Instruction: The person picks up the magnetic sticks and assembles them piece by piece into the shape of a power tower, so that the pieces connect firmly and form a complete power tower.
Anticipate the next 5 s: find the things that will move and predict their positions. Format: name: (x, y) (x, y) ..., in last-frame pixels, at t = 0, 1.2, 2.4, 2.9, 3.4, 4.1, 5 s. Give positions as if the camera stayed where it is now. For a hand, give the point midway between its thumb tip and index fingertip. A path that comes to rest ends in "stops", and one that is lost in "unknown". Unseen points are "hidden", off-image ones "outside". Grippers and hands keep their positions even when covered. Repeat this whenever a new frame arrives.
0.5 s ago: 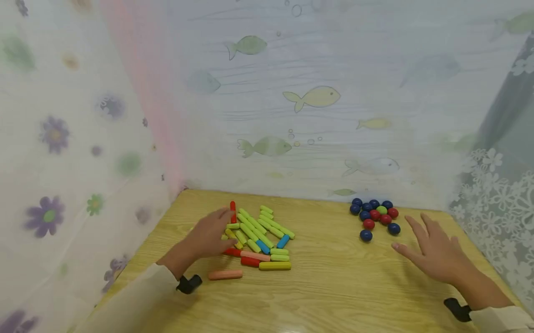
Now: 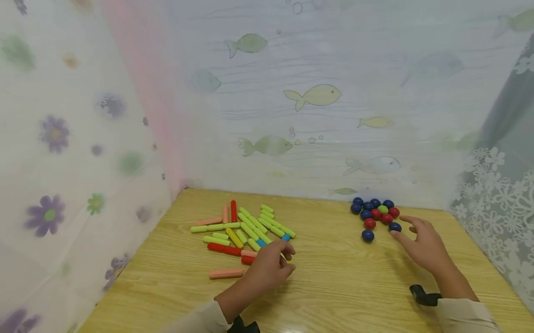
short lime green magnetic stick: hidden (279, 251) (303, 262) (300, 258) (305, 259) (303, 273) (303, 289)
dark blue magnetic ball: (395, 228) (395, 228) (391, 232) (381, 243) (326, 253) (316, 261) (306, 269)
left hand: (292, 261) (276, 250) (302, 262) (301, 258) (305, 259) (306, 265) (303, 270)
right hand: (392, 223) (388, 228) (384, 228) (373, 239) (325, 249) (314, 257) (309, 263)

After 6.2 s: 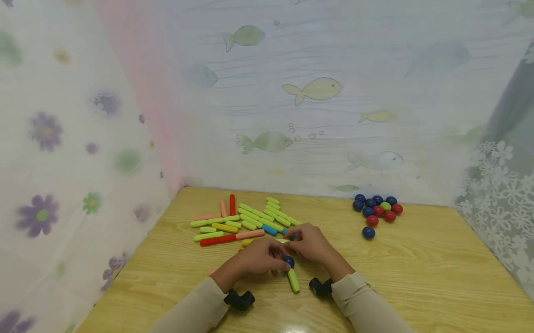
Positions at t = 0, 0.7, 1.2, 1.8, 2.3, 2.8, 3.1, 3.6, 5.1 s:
dark blue magnetic ball: (289, 263) (286, 256) (287, 256) (289, 258) (289, 257) (290, 257) (289, 257) (289, 257) (275, 274)
short lime green magnetic stick: (283, 240) (293, 248) (300, 255) (303, 253) (304, 255) (304, 255) (304, 255) (304, 256) (287, 259)
dark blue magnetic ball: (368, 232) (368, 232) (368, 232) (368, 232) (368, 232) (351, 240) (333, 247) (320, 255) (293, 249)
right hand: (281, 242) (295, 248) (302, 253) (329, 241) (362, 228) (346, 238) (328, 246) (315, 252) (299, 223)

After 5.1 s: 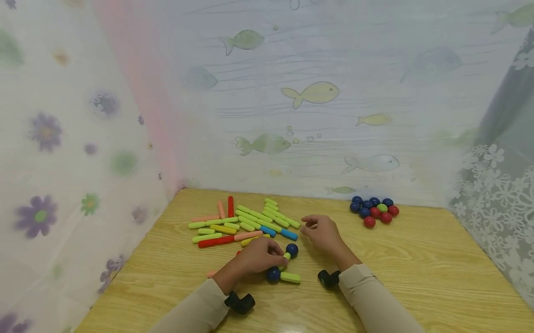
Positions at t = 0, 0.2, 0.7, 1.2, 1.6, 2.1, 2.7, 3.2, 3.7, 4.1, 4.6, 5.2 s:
short lime green magnetic stick: (293, 223) (293, 223) (292, 222) (299, 227) (305, 245) (308, 257) stops
red magnetic ball: (369, 222) (369, 222) (369, 222) (369, 222) (369, 222) (369, 222) (369, 222) (369, 222) (369, 222) (365, 229) (333, 260) (322, 267)
right hand: (298, 225) (292, 221) (290, 220) (297, 226) (305, 246) (308, 259) (306, 260) (331, 238) (363, 220) (359, 229) (327, 261) (316, 268)

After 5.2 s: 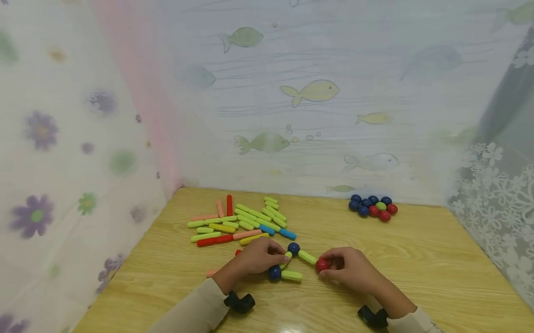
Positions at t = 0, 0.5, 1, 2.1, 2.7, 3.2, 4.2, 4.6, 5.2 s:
short lime green magnetic stick: (292, 276) (292, 277) (299, 274) (313, 267) stops
dark blue magnetic ball: (275, 273) (275, 274) (282, 270) (299, 267) stops
short lime green magnetic stick: (287, 259) (285, 261) (292, 258) (305, 253) stops
dark blue magnetic ball: (294, 248) (294, 249) (301, 246) (311, 242) stops
short lime green magnetic stick: (307, 257) (307, 258) (308, 260) (320, 254) stops
red magnetic ball: (322, 265) (321, 267) (317, 276) (330, 269) stops
short red magnetic stick: (238, 253) (238, 253) (238, 253) (238, 253) (242, 259) (287, 251) (298, 257) stops
left hand: (286, 258) (277, 268) (279, 269) (251, 233) (242, 257) (287, 249) (300, 263) stops
right hand: (316, 267) (315, 268) (315, 277) (327, 271) (328, 270) (328, 270) (342, 254) (378, 217) (378, 219)

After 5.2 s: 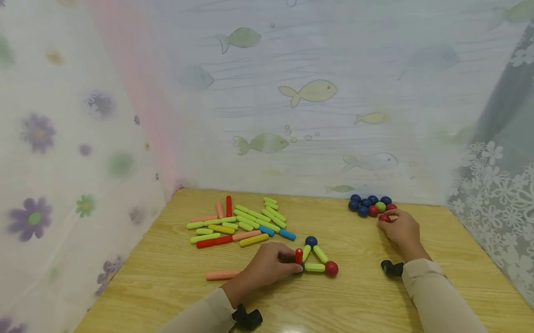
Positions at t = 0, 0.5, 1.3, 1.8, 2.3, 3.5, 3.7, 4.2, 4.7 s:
short lime green magnetic stick: (315, 267) (315, 267) (315, 267) (312, 270) (318, 255) hidden hidden (311, 246) (311, 246)
dark blue magnetic ball: (300, 267) (300, 267) (300, 267) (300, 257) (312, 241) stops
short lime green magnetic stick: (306, 253) (306, 253) (306, 253) (315, 254) (327, 245) stops
dark blue magnetic ball: (311, 241) (311, 241) (311, 241) (330, 252) (342, 248) hidden hidden (339, 255) (339, 255)
short lime green magnetic stick: (320, 254) (320, 254) (320, 254) (328, 267) (333, 260) (326, 262) stops
red magnetic ball: (331, 268) (331, 268) (327, 277) (325, 283) (324, 270) (311, 270) stops
short red magnetic stick: (299, 256) (299, 256) (299, 257) (302, 248) (315, 233) stops
red magnetic ball: (385, 218) (332, 226) (301, 244) (303, 237) (317, 222) stops
short light blue magnetic stick: (287, 235) (287, 235) (287, 235) (287, 235) (285, 238) (314, 256) stops
left hand: (301, 264) (300, 264) (300, 263) (289, 237) (287, 237) (314, 255) (315, 262) stops
right hand: (379, 219) (326, 224) (307, 249) (322, 252) (332, 250) (327, 254) (327, 254) (355, 219) (373, 213)

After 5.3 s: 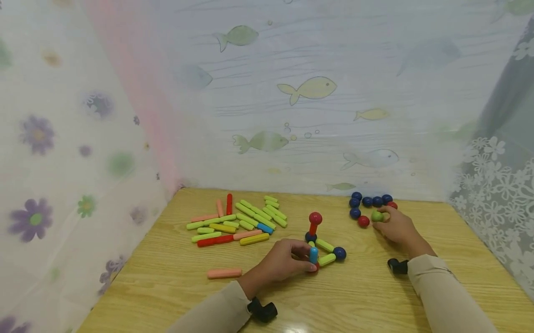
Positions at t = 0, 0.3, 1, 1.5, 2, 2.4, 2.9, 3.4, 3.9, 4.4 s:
dark blue magnetic ball: (311, 238) (311, 238) (311, 238) (311, 238) (311, 238) (320, 230) stops
dark blue magnetic ball: (340, 253) (340, 253) (340, 253) (339, 253) (339, 253) (335, 255) (325, 258) stops
short lime green magnetic stick: (327, 260) (327, 260) (327, 260) (327, 260) (327, 260) (319, 254) (310, 252) stops
red magnetic ball: (314, 266) (314, 267) (314, 267) (313, 268) (314, 266) (303, 252) (296, 246) stops
red magnetic ball: (315, 218) (315, 218) (315, 218) (315, 218) (315, 218) (324, 212) stops
short light blue magnetic stick: (314, 255) (314, 256) (314, 255) (314, 257) (314, 255) (305, 242) (298, 237) stops
lime green magnetic ball: (378, 217) (359, 214) (341, 220) (316, 243) (316, 243) (307, 230) (300, 225) stops
left hand: (314, 261) (315, 261) (314, 261) (315, 261) (314, 258) (290, 234) (276, 224) (282, 224) (278, 229) (278, 228)
right hand: (373, 217) (354, 216) (335, 222) (313, 244) (326, 252) (327, 253) (319, 256) stops

